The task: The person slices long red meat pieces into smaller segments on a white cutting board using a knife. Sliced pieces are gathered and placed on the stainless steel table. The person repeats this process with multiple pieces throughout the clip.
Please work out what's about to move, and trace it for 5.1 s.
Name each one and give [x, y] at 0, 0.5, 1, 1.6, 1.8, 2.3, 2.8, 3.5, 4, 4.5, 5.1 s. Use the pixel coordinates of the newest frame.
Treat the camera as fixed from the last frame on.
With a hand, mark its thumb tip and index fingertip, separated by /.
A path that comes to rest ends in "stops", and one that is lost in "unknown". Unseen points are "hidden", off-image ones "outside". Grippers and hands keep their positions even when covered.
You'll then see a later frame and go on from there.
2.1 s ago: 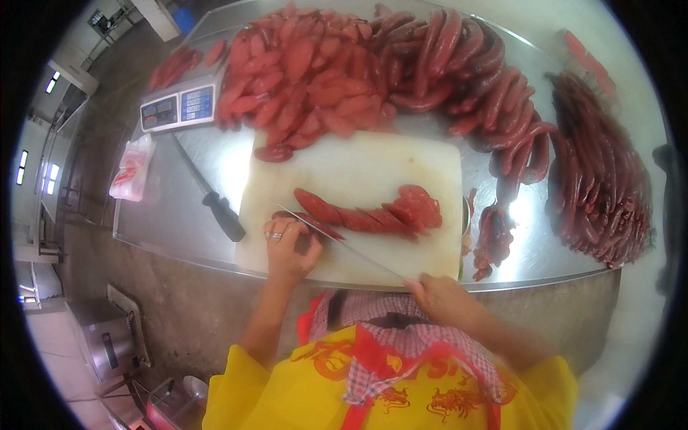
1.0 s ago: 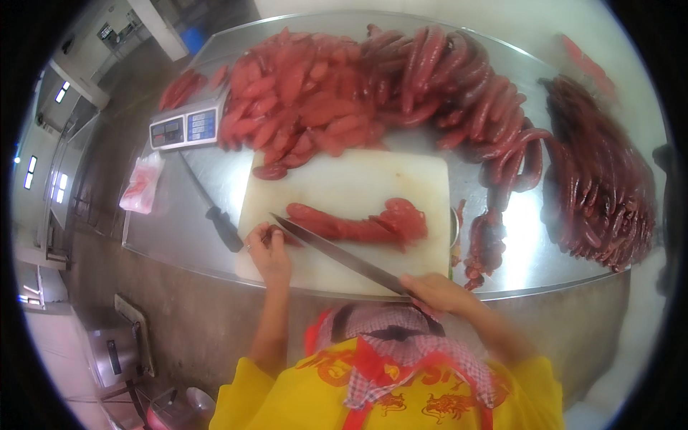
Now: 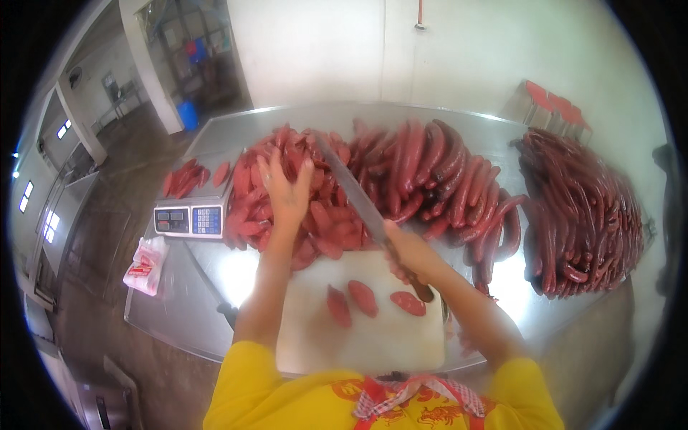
long kitchen knife: [368, 213] [444, 247] [456, 268] [448, 265] [446, 260] [468, 266] [493, 266] [417, 321] [430, 354] [421, 336] [436, 340]
few red sausage slices: [363, 299] [369, 285] [359, 267] [351, 205] [357, 123] hidden hidden hidden hidden hidden hidden
long red sausage: hidden hidden hidden hidden hidden [355, 136] [318, 59] [349, 327] [354, 333] stops
left hand: [319, 179]/[291, 159] [424, 310]/[436, 297] [364, 308]/[374, 289] [356, 211]/[350, 204] [363, 127]/[357, 130] [362, 134]/[354, 135] [333, 69]/[323, 58] [372, 345]/[364, 319] [378, 338]/[379, 316] [387, 336]/[381, 312] [387, 347]/[385, 321]
right hand: [394, 224]/[394, 263] [465, 280]/[450, 310] [476, 304]/[460, 331] [470, 303]/[456, 330] [464, 307]/[448, 333] [474, 316]/[452, 340] [493, 327]/[460, 349] [463, 344]/[466, 352] [468, 390]/[480, 390] [452, 375]/[459, 381] [465, 375]/[452, 398]

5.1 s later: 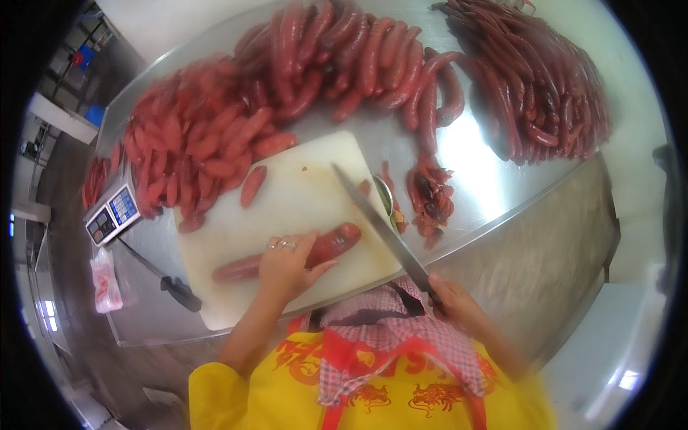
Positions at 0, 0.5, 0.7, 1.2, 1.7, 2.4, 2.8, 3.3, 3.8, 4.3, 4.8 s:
long kitchen knife: [389, 236] [389, 239] [411, 243] [352, 237] [343, 242] [329, 244] [371, 258] [384, 264] [340, 260] [297, 253] [300, 260]
long red sausage: [288, 258] [285, 256] [285, 255] [283, 255] [282, 256] [272, 259] [264, 262] [257, 264] [249, 266] [244, 266] [238, 268]
left hand: [332, 261]/[316, 233] [338, 256]/[333, 250] [337, 256]/[332, 250] [336, 257]/[330, 252] [335, 258]/[329, 251] [319, 262]/[312, 257] [316, 265]/[306, 260] [301, 268]/[292, 263] [290, 269]/[280, 266] [283, 268]/[274, 265] [282, 272]/[270, 268]
right hand: [437, 274]/[431, 302] [458, 253]/[472, 254] [486, 251]/[501, 248] [420, 242]/[433, 243] [400, 243]/[411, 240] [384, 249]/[401, 247] [426, 268]/[443, 262] [446, 270]/[461, 267] [413, 269]/[430, 265] [358, 260]/[381, 259] [350, 266]/[373, 265]

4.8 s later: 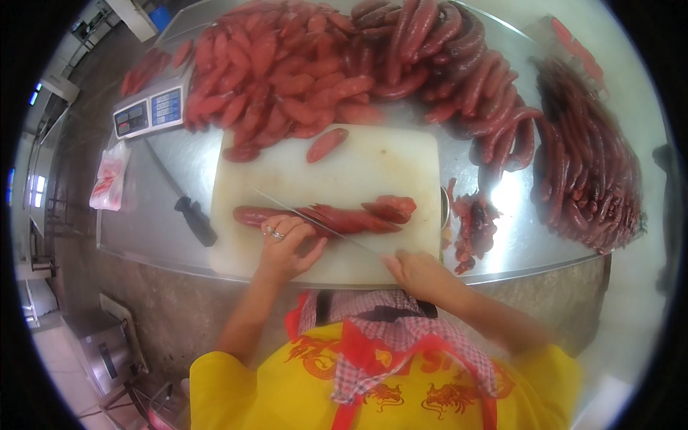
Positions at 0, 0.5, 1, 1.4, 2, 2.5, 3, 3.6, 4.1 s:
long kitchen knife: [340, 235] [356, 253] [367, 267] [318, 237] [310, 238] [301, 239] [293, 243] [451, 234] [396, 232]
long red sausage: [275, 219] [268, 217] [263, 217] [256, 216] [251, 214] [248, 216] [243, 217] hidden hidden
bunch of red sausage slices: [363, 218] [363, 218] [363, 218] [363, 218] [363, 218] [363, 218] [363, 218] [350, 212] [332, 176]
left hand: [317, 241]/[311, 232] [304, 237]/[296, 229] [290, 236]/[287, 228] [279, 233]/[274, 224] [270, 232]/[264, 223] [262, 231]/[257, 223] [257, 231]/[253, 223] [316, 180]/[314, 169] [365, 189]/[331, 156]
right hand: [389, 261]/[405, 267] [404, 282]/[420, 288] [422, 304]/[436, 309] [374, 276]/[391, 280] [363, 277]/[380, 282] [342, 275]/[360, 275] [334, 276]/[358, 282] [476, 272]/[466, 308] [426, 236]/[431, 277]

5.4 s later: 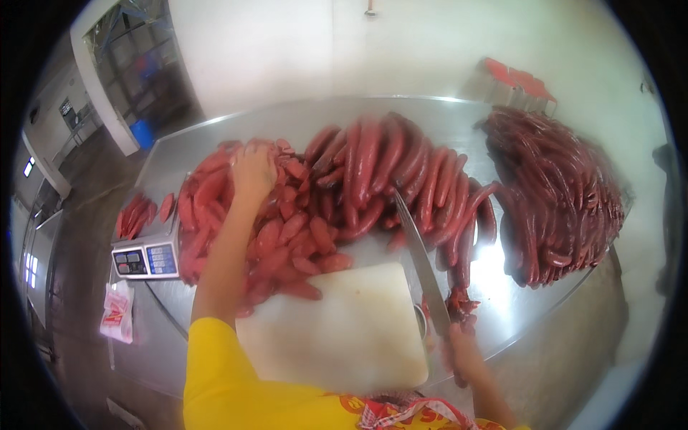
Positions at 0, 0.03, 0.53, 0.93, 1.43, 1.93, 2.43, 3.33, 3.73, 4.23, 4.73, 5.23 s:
long kitchen knife: [427, 279] [427, 278] [442, 275] [452, 256] [409, 351] [435, 351] [371, 349] [410, 370] [360, 358] [376, 365] [403, 379] [343, 365]
long red sausage: hidden hidden [316, 132] [284, 168] [322, 362] [322, 356] [320, 356] [314, 359] [307, 361] [298, 362] [297, 360] [287, 362]
left hand: [276, 164]/[269, 158] [282, 156]/[275, 150] [320, 132]/[308, 129] [289, 215]/[275, 184] [342, 371]/[328, 350] [368, 357]/[361, 354] [364, 361]/[358, 359] [344, 368]/[341, 363] [342, 368]/[340, 363] [337, 368]/[332, 361] [322, 370]/[316, 363] [312, 371]/[308, 366]
right hand: [456, 322]/[443, 349] [455, 323]/[442, 349] [459, 321]/[440, 350] [468, 314]/[439, 339] [457, 369]/[463, 377] [487, 353]/[502, 353] [420, 355]/[429, 352] [467, 380]/[480, 376] [401, 366]/[418, 368] [411, 374]/[431, 377] [454, 390]/[474, 387] [383, 377]/[402, 377]

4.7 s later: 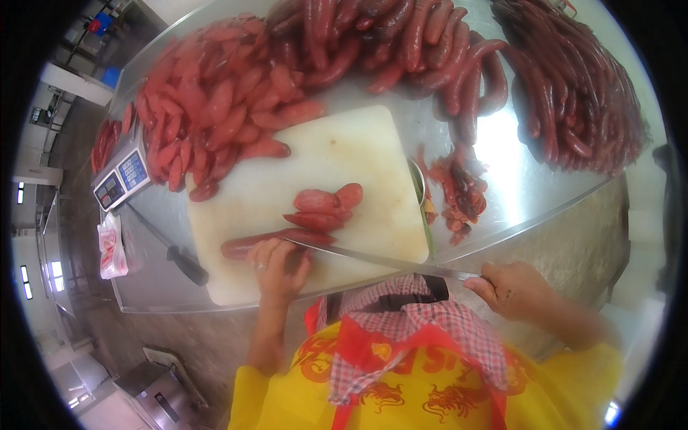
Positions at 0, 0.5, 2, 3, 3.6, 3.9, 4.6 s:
long kitchen knife: [398, 263] [322, 244] [341, 275] [265, 253] [275, 260] [294, 257] [393, 240]
long red sausage: [271, 243] [260, 247] [247, 247] [239, 250] [238, 251] [236, 249] hidden
bunch of red sausage slices: [325, 209] [325, 209] [325, 209] [325, 209] [325, 209] [325, 209] [318, 187]
left hand: [302, 253]/[292, 245] [290, 256]/[282, 250] [267, 261]/[257, 253] [255, 262]/[248, 255] [249, 260]/[240, 254] [244, 257]/[235, 252] [332, 195]/[279, 184]
right hand: [460, 284]/[484, 283] [371, 260]/[397, 261] [402, 297]/[428, 297] [307, 274]/[330, 266] [317, 278]/[351, 284] [335, 266]/[363, 271] [429, 240]/[442, 277]

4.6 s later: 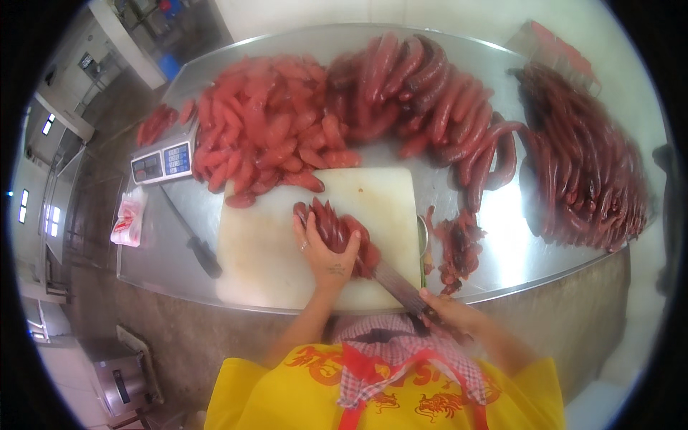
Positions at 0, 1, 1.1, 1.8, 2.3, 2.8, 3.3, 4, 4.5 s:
long kitchen knife: [392, 282] [435, 169] [447, 180] [460, 203] [460, 191] [474, 179] [406, 244] [399, 261] [408, 254]
long red sausage: hidden hidden hidden [335, 70] [341, 66] outside [339, 244] [344, 241] [350, 237]
left hand: [350, 233]/[309, 213] [327, 53]/[328, 51] [328, 67]/[330, 66] [295, 90]/[296, 74] [343, 68]/[337, 65] [330, 2]/outside [367, 252]/[361, 222] [372, 247]/[366, 225] [374, 246]/[372, 220]
right hand: [423, 286]/[429, 323] [461, 223]/[440, 267] [470, 237]/[443, 277] [479, 249]/[447, 282] [472, 244]/[445, 273] [484, 247]/[448, 275] [441, 303]/[441, 311] [420, 315]/[433, 322] [421, 310]/[425, 321]

